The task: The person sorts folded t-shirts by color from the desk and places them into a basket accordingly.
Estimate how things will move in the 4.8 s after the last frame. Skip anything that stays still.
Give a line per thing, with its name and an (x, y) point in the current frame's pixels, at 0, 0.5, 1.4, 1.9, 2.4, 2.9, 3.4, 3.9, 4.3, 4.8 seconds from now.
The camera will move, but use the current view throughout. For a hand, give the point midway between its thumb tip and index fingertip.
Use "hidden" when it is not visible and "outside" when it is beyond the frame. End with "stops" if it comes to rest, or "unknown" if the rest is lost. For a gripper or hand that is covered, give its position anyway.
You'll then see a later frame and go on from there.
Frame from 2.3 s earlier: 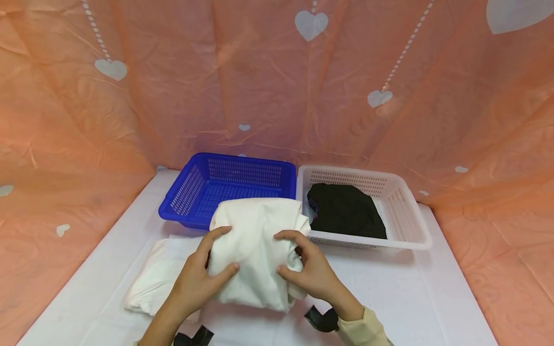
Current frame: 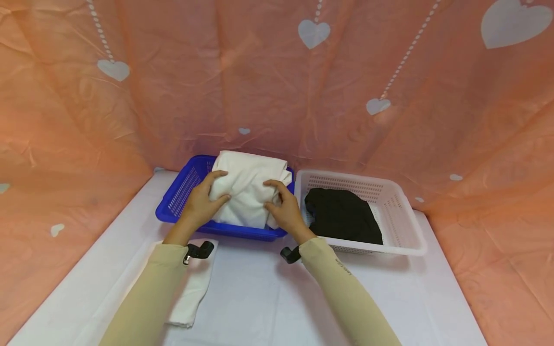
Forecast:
folded white t-shirt: (248, 188) (249, 193) (242, 198) (240, 204) (238, 202) (244, 203) stops
left hand: (225, 185) (224, 188) (216, 191) (214, 197) (212, 192) (212, 184) (205, 212) (174, 246) (157, 261) (154, 268)
right hand: (261, 193) (258, 195) (250, 199) (249, 206) (252, 201) (246, 194) (227, 227) (213, 258) (211, 266) (204, 273)

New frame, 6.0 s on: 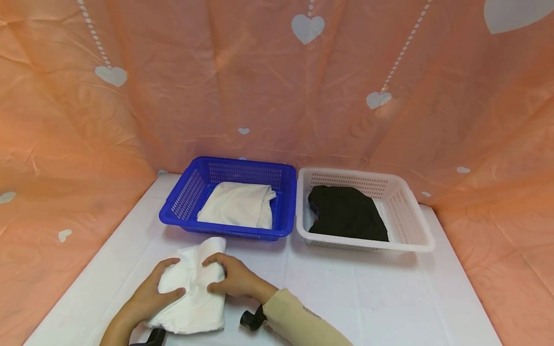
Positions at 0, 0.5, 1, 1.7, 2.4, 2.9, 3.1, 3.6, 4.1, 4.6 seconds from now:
folded white t-shirt: (190, 287) (192, 282) (189, 270) (199, 258) (200, 235) (199, 217) (203, 210) (215, 188) (225, 179) (234, 187)
left hand: (178, 275) (176, 268) (171, 257) (173, 248) (173, 236) (174, 225) (178, 217) (189, 189) (200, 175) (213, 180)
right hand: (201, 279) (201, 275) (199, 266) (205, 253) (218, 234) (226, 218) (231, 212) (243, 194) (247, 183) (249, 189)

